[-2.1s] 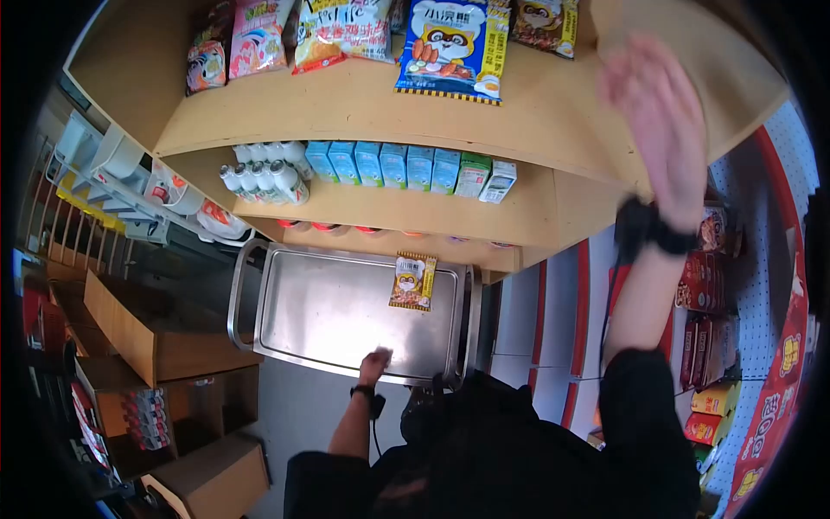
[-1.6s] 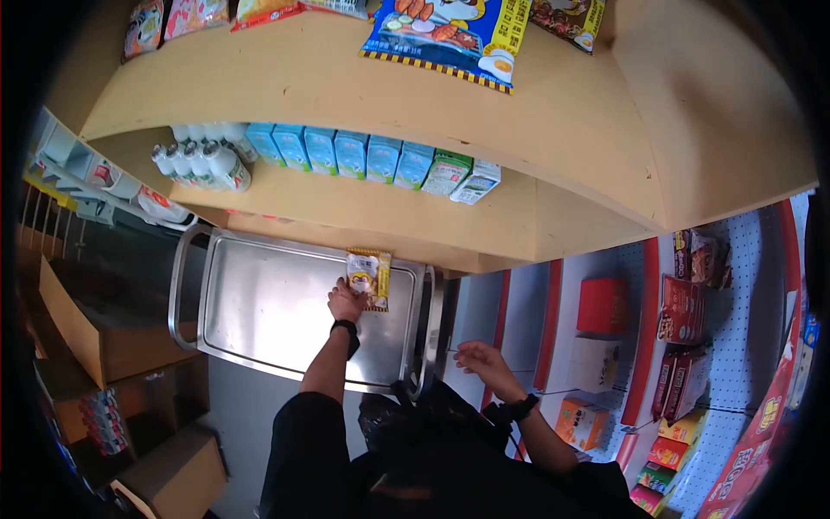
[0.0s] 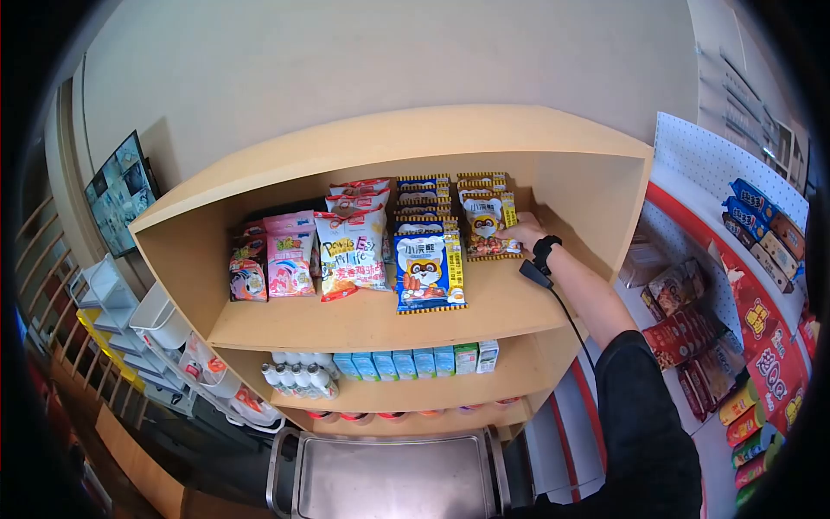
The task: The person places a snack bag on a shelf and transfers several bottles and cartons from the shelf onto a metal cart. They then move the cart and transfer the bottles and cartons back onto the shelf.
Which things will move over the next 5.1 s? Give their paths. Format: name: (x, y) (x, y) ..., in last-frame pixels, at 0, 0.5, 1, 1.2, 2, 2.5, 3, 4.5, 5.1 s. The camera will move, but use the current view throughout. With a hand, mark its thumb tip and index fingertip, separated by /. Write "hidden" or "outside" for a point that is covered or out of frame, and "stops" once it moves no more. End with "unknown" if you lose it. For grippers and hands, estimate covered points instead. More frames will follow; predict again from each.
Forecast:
metal cart: (393, 480) (393, 480) (393, 480) (387, 484) (398, 502) (393, 506) (386, 508) (391, 497) (386, 495)
four-pack of white bottles: (300, 380) (300, 380) (300, 380) (300, 380) (300, 380) (300, 380) (300, 380) (295, 377) (304, 401)

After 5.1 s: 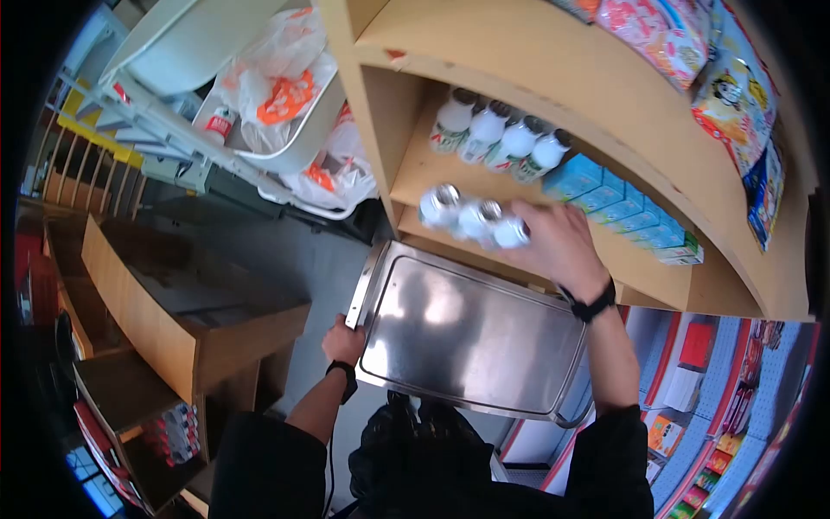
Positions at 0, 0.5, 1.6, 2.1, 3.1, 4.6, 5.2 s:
four-pack of white bottles: (490, 223) (449, 298) (433, 276) stops
four-pack of white bottles: (499, 140) (499, 140) (499, 140) (499, 140) (484, 141) (432, 309) (428, 303)
right hand: (510, 251)/(514, 215) (460, 319)/(465, 300) (441, 297)/(441, 273) (458, 279)/(461, 254) (503, 157)/(509, 121) (435, 323)/(437, 301) (425, 314)/(431, 295)

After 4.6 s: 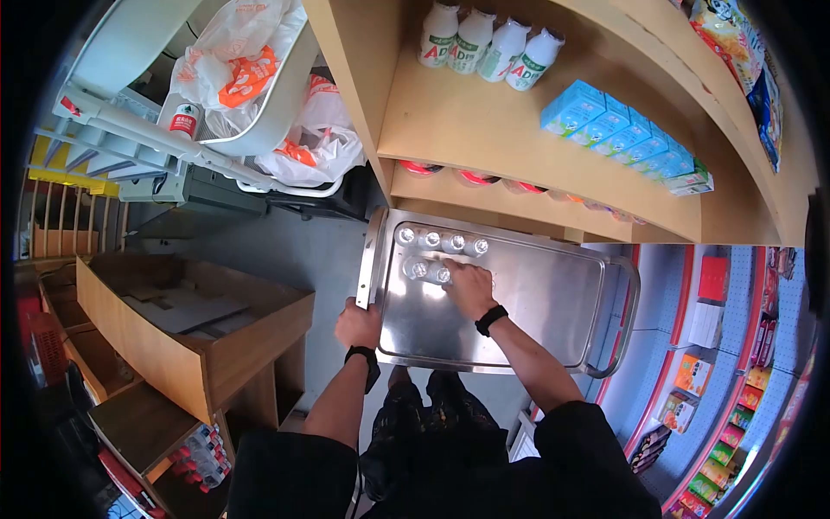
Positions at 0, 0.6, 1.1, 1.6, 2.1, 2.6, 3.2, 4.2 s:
four-pack of white bottles: (489, 48) (489, 48) (489, 48) (489, 48) (474, 47) (451, 87) (437, 331) (432, 293)
right hand: (449, 287)/(447, 263) (436, 279)/(439, 258) (465, 291)/(468, 282) (494, 293)/(491, 285) (495, 58)/(506, 28) (468, 97)/(483, 63) (448, 345)/(450, 325) (419, 353)/(419, 340)

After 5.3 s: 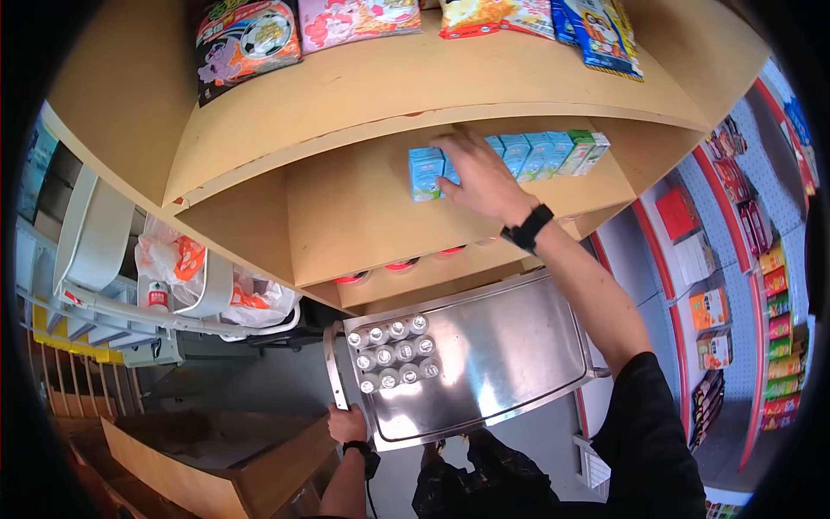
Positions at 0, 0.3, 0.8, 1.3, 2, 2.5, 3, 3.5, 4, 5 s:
blue milk carton: (425, 174) (421, 174) (473, 295) (450, 341) stops
blue milk carton: (453, 169) (453, 169) (453, 169) (453, 169) (453, 169) (452, 172) (493, 303) (469, 329) stops
right hand: (444, 174)/(439, 147) (436, 176)/(425, 151) (483, 298)/(482, 275) (447, 332)/(450, 326) (448, 312)/(451, 303) (465, 166)/(455, 146) (508, 285)/(501, 272) (465, 317)/(474, 306) (468, 331)/(472, 317) (499, 251)/(496, 234)

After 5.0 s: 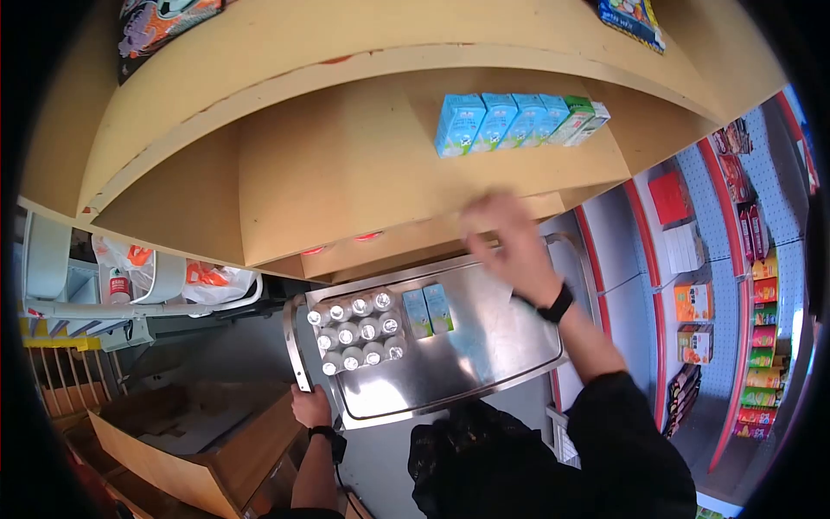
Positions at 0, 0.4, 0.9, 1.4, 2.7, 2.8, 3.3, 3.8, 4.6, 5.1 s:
metal cart: (437, 335) (437, 334) (435, 330) (438, 329) (429, 341) (428, 342) (424, 345) (429, 340) (445, 327) (443, 325)
blue milk carton: (459, 125) (462, 143) (485, 297) (458, 303) stops
blue milk carton: (494, 122) (494, 122) (494, 122) (494, 122) (487, 124) (488, 123) (537, 190) (506, 301) (476, 299) (476, 297)
right hand: (472, 234)/(471, 214) (476, 154)/(464, 123) (496, 283)/(489, 280) (454, 290)/(464, 284) (521, 129)/(520, 96) (514, 120)/(510, 83) (554, 206)/(548, 170) (505, 296)/(510, 294) (478, 298)/(484, 285) (481, 295)/(487, 284)

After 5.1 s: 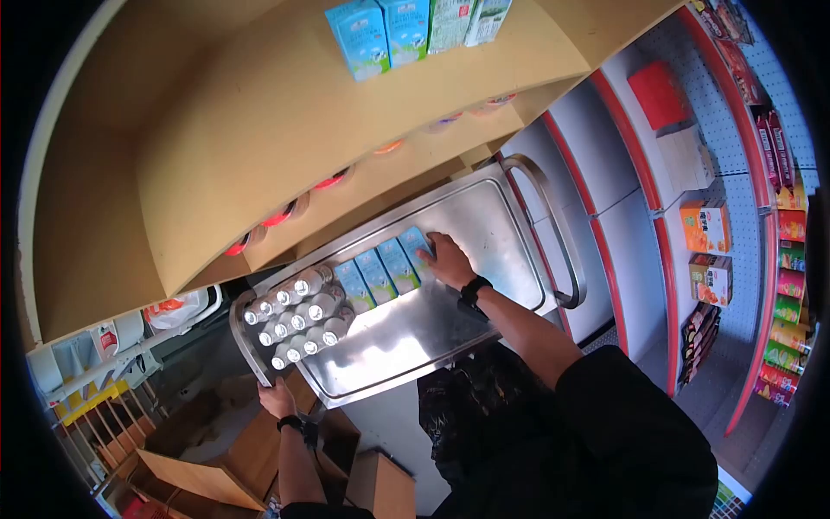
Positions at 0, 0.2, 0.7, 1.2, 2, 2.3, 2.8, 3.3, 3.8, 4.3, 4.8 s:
blue milk carton: (361, 39) (361, 39) (353, 51) (466, 231) (442, 243) (442, 244) (431, 255) stops
blue milk carton: (407, 29) (407, 29) (407, 29) (407, 29) (407, 29) (407, 29) (396, 22) (457, 159) (473, 231) (462, 234) (443, 255)
right hand: (423, 251)/(430, 236) (423, 234)/(421, 223) (375, 39)/(345, 12) (475, 214)/(463, 204) (441, 243)/(449, 230) (444, 244)/(451, 229) (422, 7)/outside (489, 147)/(478, 106) (463, 221)/(479, 209) (463, 231)/(473, 220) (474, 117)/(473, 85)

